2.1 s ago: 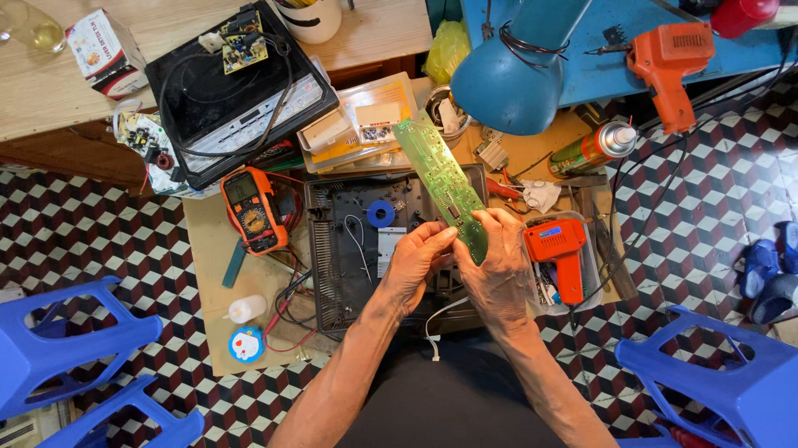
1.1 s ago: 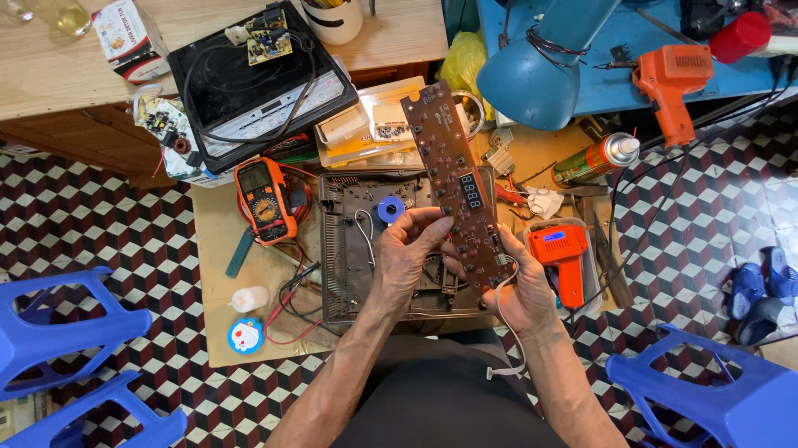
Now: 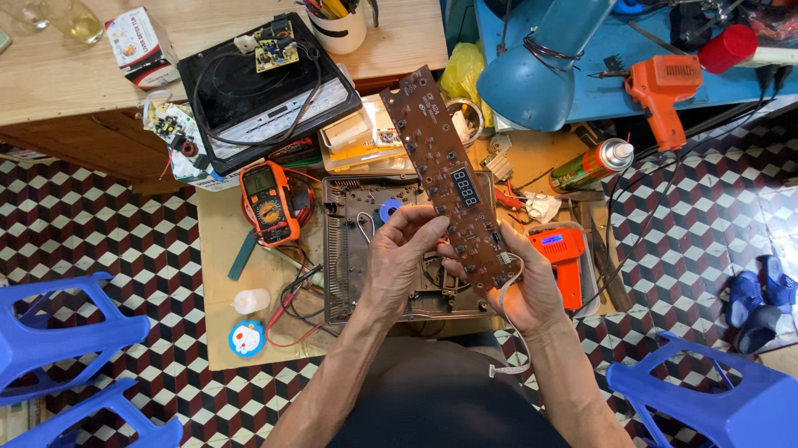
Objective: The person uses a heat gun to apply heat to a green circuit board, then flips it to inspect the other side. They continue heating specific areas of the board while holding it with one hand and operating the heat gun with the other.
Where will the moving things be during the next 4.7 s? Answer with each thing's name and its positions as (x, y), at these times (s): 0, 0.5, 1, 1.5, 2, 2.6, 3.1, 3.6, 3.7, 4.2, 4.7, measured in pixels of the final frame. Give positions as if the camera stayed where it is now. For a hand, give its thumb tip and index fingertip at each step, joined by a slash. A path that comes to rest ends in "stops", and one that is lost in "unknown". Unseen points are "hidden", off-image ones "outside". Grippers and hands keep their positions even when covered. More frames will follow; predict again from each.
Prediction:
long green and brown circuit board: (449, 183) (440, 178) (448, 209) (441, 219) stops
orange soldering gun with black vents: (663, 90) (663, 90) (663, 90) (663, 90) (663, 90) (666, 78) (766, 123) (532, 204) (526, 205) (515, 213) (522, 210)
looped silver solder wire: (365, 228) (365, 228) (365, 228) (358, 243) (315, 253) (382, 284) (387, 273) (388, 242) (390, 241) stops
left hand: (437, 224)/(438, 215) (436, 220)/(438, 209) (355, 269)/(348, 262) (365, 262)/(359, 268) (320, 270)/(322, 277) (395, 299)/(380, 300) (402, 288)/(399, 288) (416, 251)/(412, 256) (419, 252)/(414, 256) (420, 249)/(415, 250) (423, 250)/(418, 249)
right hand: (508, 225)/(467, 216) (503, 221)/(476, 215) (444, 248)/(471, 229) (535, 277)/(565, 264) (599, 254)/(607, 254) (611, 116)/(617, 127) (664, 186)/(665, 175) (516, 256)/(505, 239) (519, 255)/(501, 243) (517, 259)/(496, 246) (514, 263)/(506, 246)

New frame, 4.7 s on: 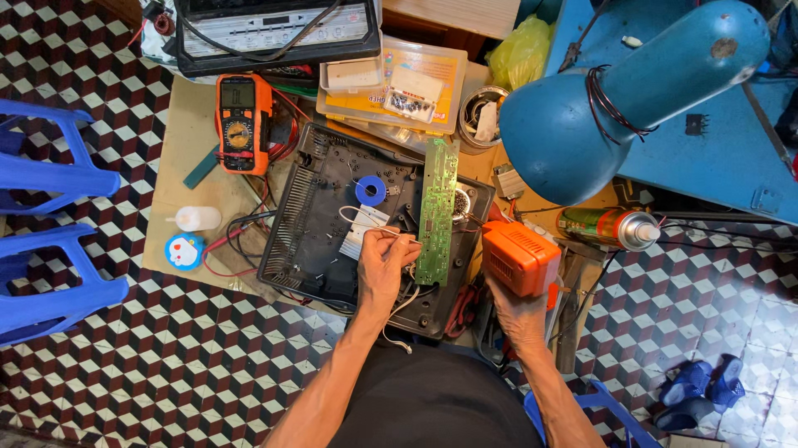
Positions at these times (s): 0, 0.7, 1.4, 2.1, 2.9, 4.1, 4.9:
orange soldering gun with black vents: (521, 259) (530, 263) (522, 269) (522, 254) (531, 255) (518, 316) (502, 298)
looped silver solder wire: (367, 221) (377, 217) (382, 218) (383, 199) (379, 213) (368, 251) (376, 246)
left hand: (402, 237)/(399, 232) (411, 230)/(405, 223) (412, 223)/(408, 219) (417, 209)/(414, 201) (409, 213)/(410, 211) (396, 255)/(400, 247) (402, 247)/(404, 242)
right hand: (495, 283)/(496, 265) (502, 294)/(524, 264) (491, 298)/(529, 270) (489, 281)/(513, 260) (494, 289)/(506, 271) (502, 339)/(489, 323) (482, 321)/(483, 300)

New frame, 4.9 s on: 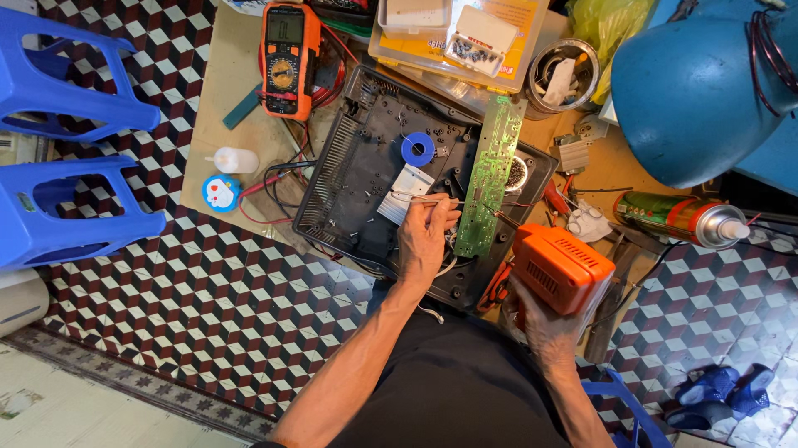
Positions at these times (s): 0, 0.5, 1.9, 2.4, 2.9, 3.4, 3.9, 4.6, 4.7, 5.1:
looped silver solder wire: (415, 199) (427, 200) (428, 204) (428, 205) (429, 204) (434, 206) (449, 215) stops
left hand: (444, 203)/(446, 198) (453, 205)/(453, 200) (455, 207)/(453, 205) (454, 207)/(452, 205) (454, 207)/(452, 205) (456, 208)/(454, 204) (463, 219)/(461, 212) stops
right hand: (517, 292)/(523, 270) (511, 287)/(555, 259) (517, 286)/(507, 267) (507, 286)/(519, 263) (509, 288)/(522, 266) (508, 287)/(521, 263) (508, 284)/(527, 263) (509, 287)/(534, 261) (508, 289)/(523, 262) (509, 289)/(526, 263)

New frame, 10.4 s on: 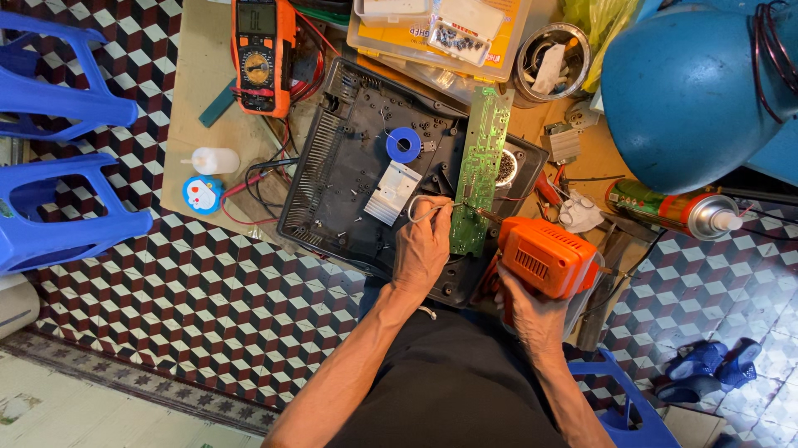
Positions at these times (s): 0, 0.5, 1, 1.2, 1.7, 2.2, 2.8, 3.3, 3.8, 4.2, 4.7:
orange soldering gun with black vents: (546, 258) (556, 259) (554, 259) (550, 258) (551, 258) (551, 258) (550, 259) (545, 257) (552, 267) (636, 325) outside
looped silver solder wire: (424, 208) (423, 209) (426, 207) (426, 208) (426, 207) (427, 208) (445, 218) (445, 216) (459, 215) (455, 211) (444, 201)
left hand: (446, 208)/(443, 207) (446, 209)/(443, 208) (449, 208)/(445, 207) (449, 209)/(446, 207) (449, 208)/(446, 206) (450, 208)/(446, 206) (457, 215)/(454, 206) (457, 213)/(454, 205) (460, 213)/(460, 205) (460, 210)/(458, 203) (457, 205)/(449, 200)
right hand: (501, 276)/(519, 256) (506, 273)/(524, 257) (506, 272)/(519, 258) (504, 271)/(516, 258) (503, 271)/(519, 254) (504, 273)/(518, 256) (503, 273)/(519, 256) (500, 280)/(520, 256) (507, 285)/(525, 267) (573, 320)/(583, 301) (782, 252)/outside

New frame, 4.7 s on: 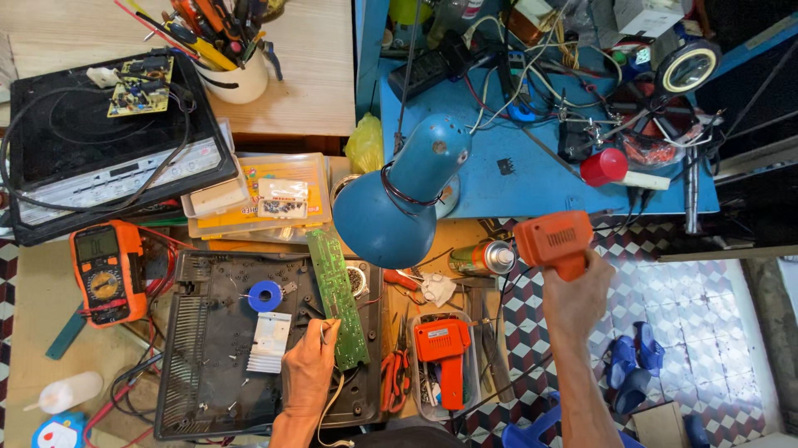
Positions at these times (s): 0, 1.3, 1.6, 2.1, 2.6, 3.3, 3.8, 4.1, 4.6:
long green and brown circuit board: (338, 299) (338, 299) (338, 299) (338, 299) (338, 299) (338, 299) (338, 299) (338, 299) (338, 279)
orange soldering gun with black vents: (556, 245) (537, 201) stops
looped silver solder wire: (324, 332) (343, 335) (337, 338) (341, 335) (337, 332) (403, 339) (409, 301) hidden hidden
left hand: (336, 330)/(328, 329) (344, 333)/(341, 324) (342, 329)/(340, 317) (348, 328)/(340, 323) (344, 328)/(340, 320) (387, 353)/(385, 345) (308, 328)/(304, 318) (327, 311)/(328, 307) (322, 304)/(330, 304)
right hand: (548, 265)/(581, 253) (513, 301)/(535, 281) (479, 317)/(497, 292) (465, 333)/(479, 309) (448, 353)/(455, 329) (420, 370)/(419, 344) (407, 332)/(420, 311) (372, 323)/(376, 319) (375, 312)/(372, 312)

